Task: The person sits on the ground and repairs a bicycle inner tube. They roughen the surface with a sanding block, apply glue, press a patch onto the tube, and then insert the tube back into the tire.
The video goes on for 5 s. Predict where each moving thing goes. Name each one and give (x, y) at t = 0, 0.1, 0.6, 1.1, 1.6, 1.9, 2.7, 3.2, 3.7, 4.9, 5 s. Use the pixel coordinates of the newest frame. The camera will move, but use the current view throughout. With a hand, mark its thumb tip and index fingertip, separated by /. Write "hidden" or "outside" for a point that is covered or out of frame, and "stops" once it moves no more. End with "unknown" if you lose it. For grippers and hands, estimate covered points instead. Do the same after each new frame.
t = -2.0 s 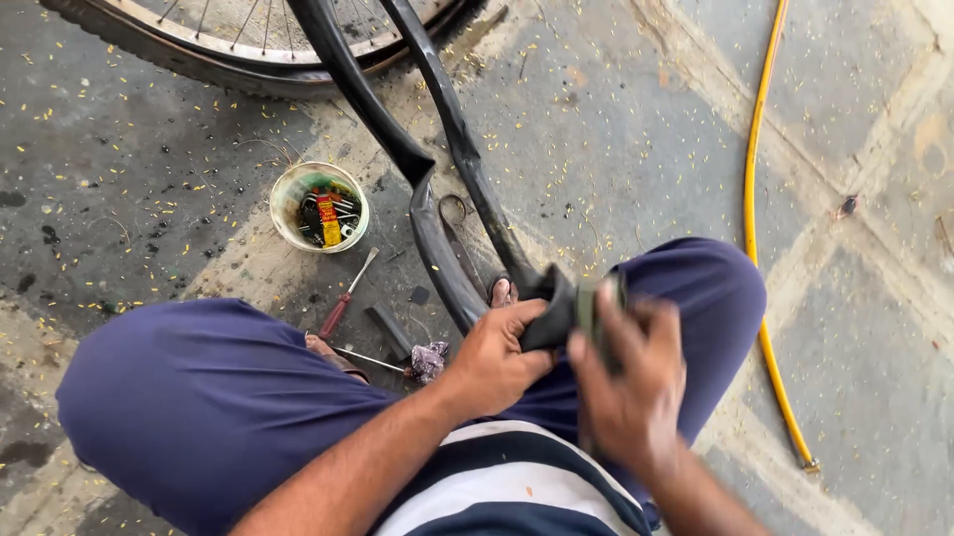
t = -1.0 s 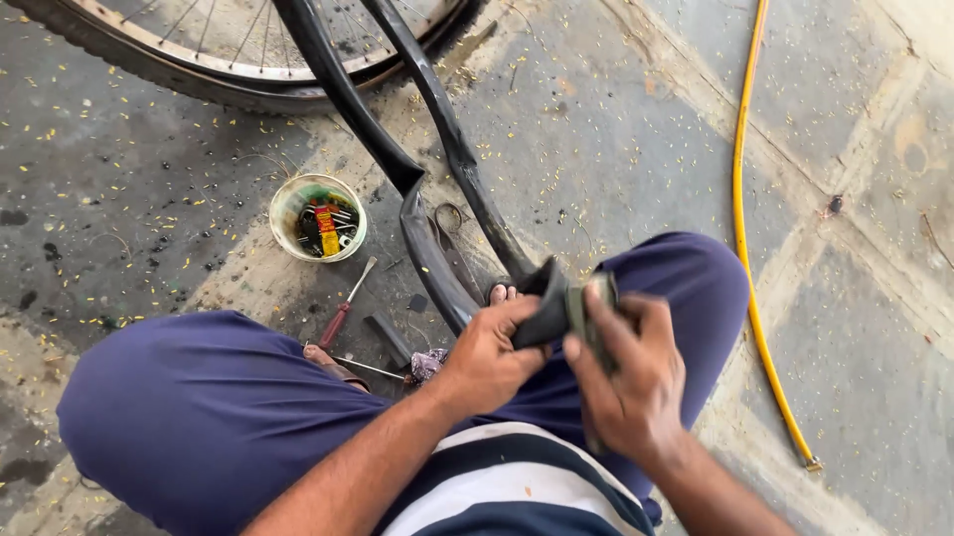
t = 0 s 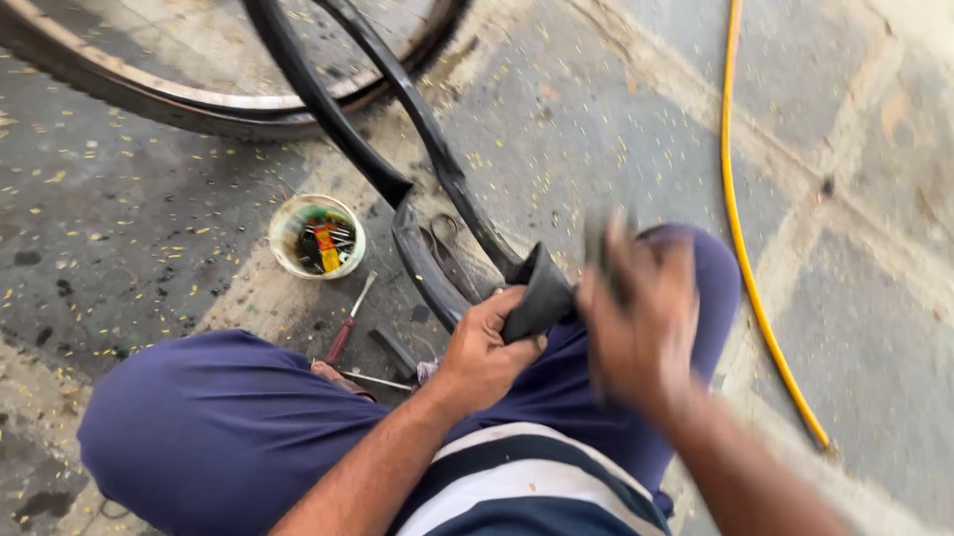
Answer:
black bicycle inner tube: (537, 298) (526, 298) (528, 295) (529, 286) (521, 294) (518, 292) (517, 294) (520, 286) (506, 281) (522, 292) (526, 287)
dark green sanding block: (605, 268) (579, 314) (596, 205) (591, 295) (573, 257) (564, 311) (563, 214) (596, 211) (545, 285) (586, 195) (615, 208)
left hand: (541, 343)/(554, 311) (547, 342)/(560, 314) (534, 340)/(543, 322) (539, 331)/(552, 294) (534, 335)/(543, 312) (527, 340)/(543, 304) (529, 337)/(537, 282) (522, 331)/(534, 281) (528, 340)/(548, 299) (539, 336)/(551, 299) (535, 337)/(544, 297)
right hand: (575, 277)/(598, 221) (564, 284)/(580, 226) (573, 243)/(606, 187) (566, 280)/(582, 220) (552, 264)/(579, 208) (545, 301)/(566, 248) (549, 234)/(573, 176) (567, 234)/(593, 176) (537, 278)/(556, 217) (562, 216)/(599, 159) (585, 229)/(622, 178)

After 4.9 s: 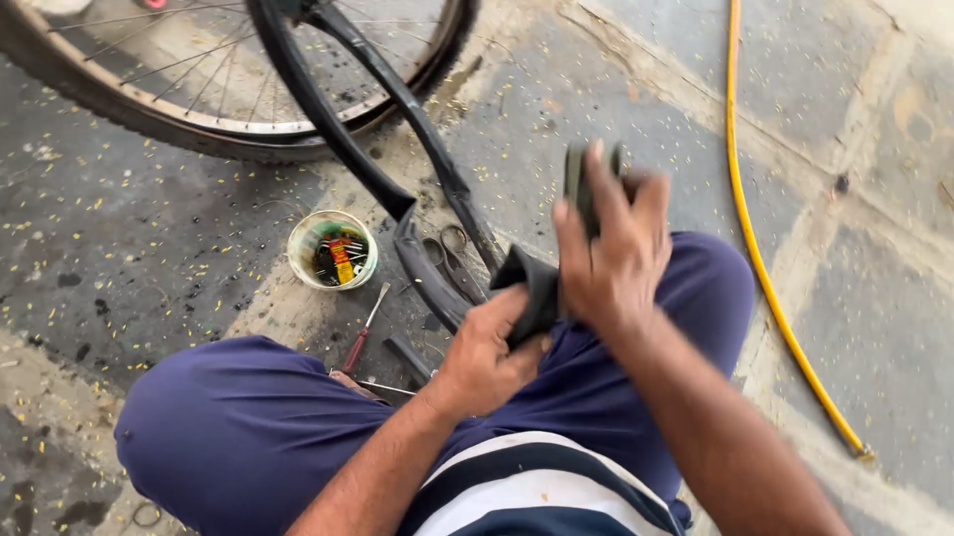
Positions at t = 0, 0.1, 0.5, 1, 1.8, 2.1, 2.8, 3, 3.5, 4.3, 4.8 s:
black bicycle inner tube: (529, 293) (533, 289) (525, 285) (512, 303) (479, 282) (477, 277) (463, 278) (469, 276) (475, 269) (475, 268) (494, 284)
dark green sanding block: (587, 197) (616, 208) (607, 243) (584, 248) (539, 294) (542, 294) (549, 315) (567, 266) (531, 311) (528, 300) (562, 188)
left hand: (547, 337)/(557, 299) (544, 339)/(551, 299) (532, 337)/(544, 296) (523, 361)/(534, 308) (442, 303)/(452, 314) (472, 317)/(479, 321) (491, 330)/(486, 296) (494, 333)/(496, 297) (499, 348)/(515, 302) (502, 353)/(525, 332) (507, 365)/(526, 329)
right hand: (565, 218)/(598, 161) (588, 230)/(621, 178) (571, 245)/(583, 181) (573, 239)/(564, 214) (533, 274)/(520, 287) (534, 279)/(524, 288) (522, 290)/(510, 291) (558, 269)/(559, 213) (520, 299)/(505, 245) (516, 300)/(524, 244) (537, 212)/(570, 153)

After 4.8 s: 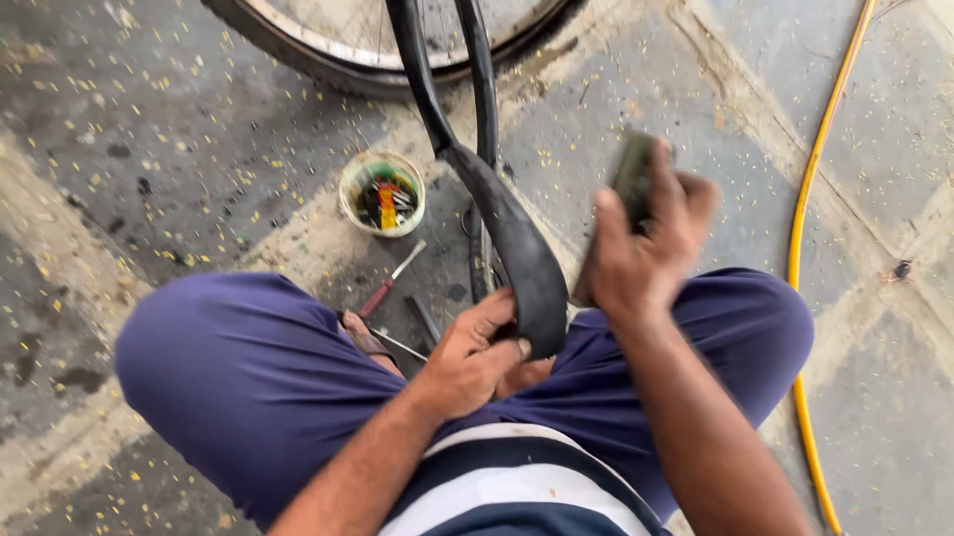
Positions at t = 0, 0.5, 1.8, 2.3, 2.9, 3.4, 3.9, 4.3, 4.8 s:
black bicycle inner tube: (531, 271) (499, 257) (514, 275) (507, 242) (524, 256) (515, 239) (503, 241) (501, 242) (506, 251)
dark green sanding block: (632, 194) (538, 326) (610, 150) (547, 324) (610, 186) (549, 325) (558, 216) (559, 180) (584, 248)
left hand: (521, 354)/(550, 324) (512, 351)/(534, 305) (509, 355)/(527, 298) (518, 340)/(533, 297) (521, 335)/(543, 306) (524, 336)/(537, 306) (517, 341)/(527, 321) (513, 349)/(532, 306) (509, 345)/(512, 290)
right hand: (598, 211)/(652, 160) (553, 268)/(584, 214) (560, 179)/(597, 137) (544, 279)/(563, 226) (579, 214)/(625, 163) (542, 285)/(555, 242) (539, 247)/(577, 188) (537, 214)/(581, 152) (554, 243)/(580, 183)

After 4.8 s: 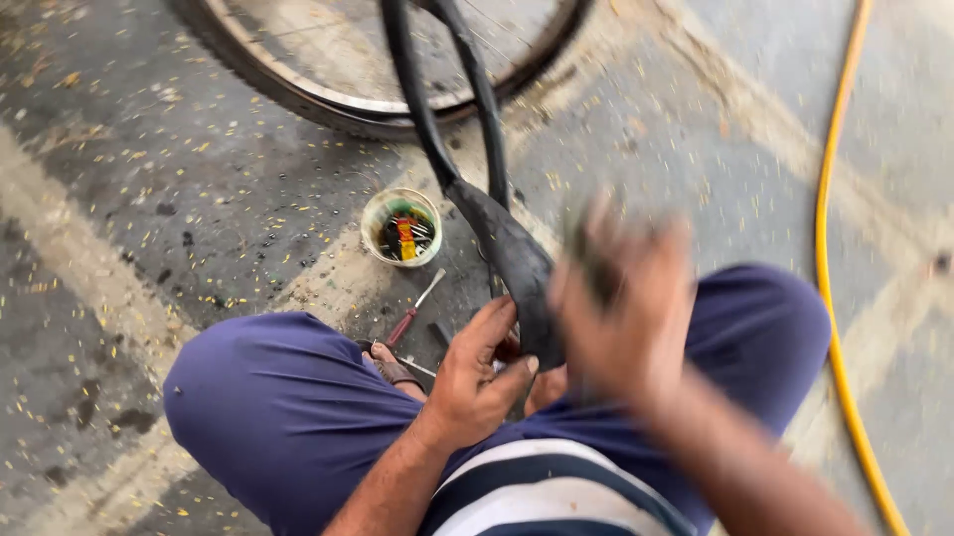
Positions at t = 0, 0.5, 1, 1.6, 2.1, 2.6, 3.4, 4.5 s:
black bicycle inner tube: (520, 271) (499, 243) (535, 285) (534, 288) (535, 291) (502, 251) (409, 234) (384, 196)
dark green sanding block: (593, 261) (546, 256) (632, 196) (588, 232) (637, 226) (561, 285) (567, 250) hidden
left hand: (530, 362)/(529, 308) (535, 386)/(543, 324) (543, 377)/(566, 335) (540, 388)/(561, 345) (535, 385)/(563, 329) (545, 395)/(558, 336) (407, 310)/(416, 224) (274, 252)/(373, 208)
right hand: (564, 258)/(582, 199) (531, 258)/(540, 202) (601, 220)/(641, 165) (570, 248)/(599, 192) (607, 226)/(637, 200) (540, 269)/(550, 212) (556, 270)/(576, 230) (452, 249)/(443, 240)

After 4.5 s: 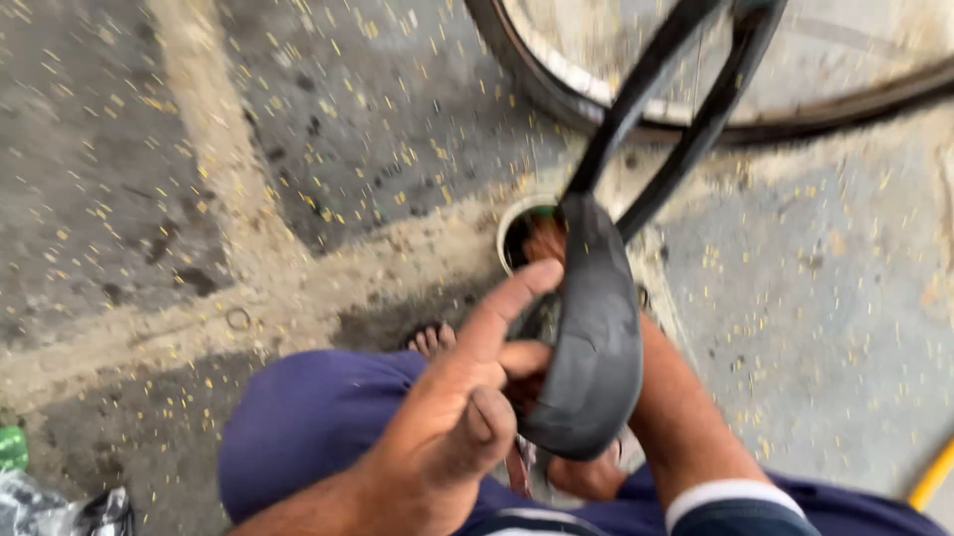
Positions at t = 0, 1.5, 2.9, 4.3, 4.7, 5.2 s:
black bicycle inner tube: (592, 328) (616, 316) (629, 301) (653, 318) stops
red and yellow glue tube: hidden (631, 392) (633, 388) (755, 477) (767, 485) outside
left hand: (472, 420)/(543, 273) (596, 411)/(613, 389) (597, 389)/(619, 363) (630, 343)/(636, 339) (629, 344)/(634, 339) (622, 337)/(626, 329)
right hand: (546, 246)/(542, 231) (635, 395)/(646, 372) (636, 378)/(642, 364) (748, 382)/(817, 357) (754, 373)/(829, 353) (732, 417)/(746, 420)

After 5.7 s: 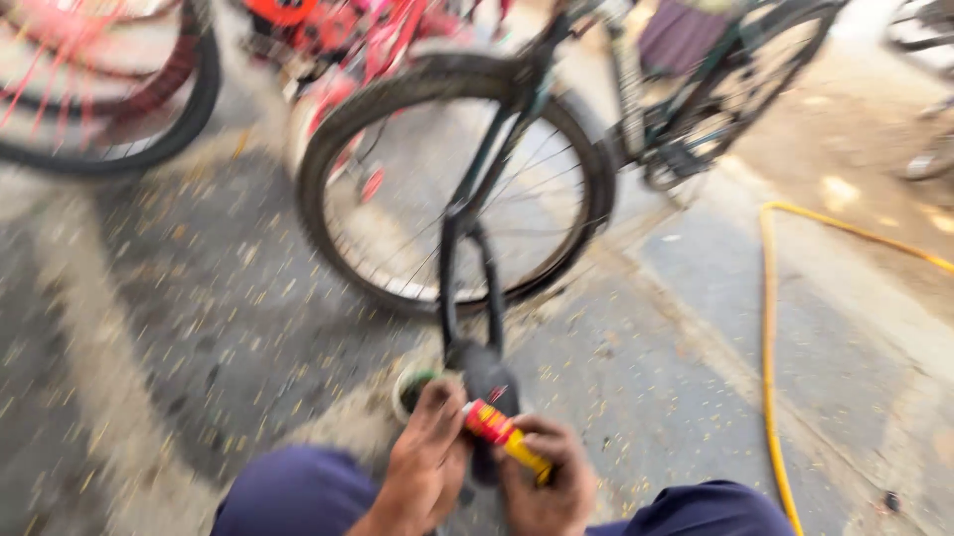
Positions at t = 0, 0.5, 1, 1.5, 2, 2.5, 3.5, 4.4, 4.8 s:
black bicycle inner tube: (484, 378) (465, 364) (471, 395) (485, 400) (493, 404) stops
red and yellow glue tube: (502, 435) (482, 416) (546, 413) (462, 521) hidden hidden hidden hidden hidden
left hand: (450, 409)/(452, 390) (445, 385)/(452, 365) (426, 411)/(439, 355) (486, 471)/(478, 373) (493, 482)/(501, 384) (492, 486)/(503, 393) (493, 485)/(501, 393) (488, 491)/(498, 394) (486, 492)/(497, 396)
right hand: (500, 448)/(529, 444) (486, 409)/(514, 415) (532, 430)/(549, 415) (531, 464)/(539, 440) (506, 508)/(511, 437) (507, 505)/(509, 437) (504, 509)/(502, 439) (511, 506)/(512, 436) (505, 510)/(500, 442)

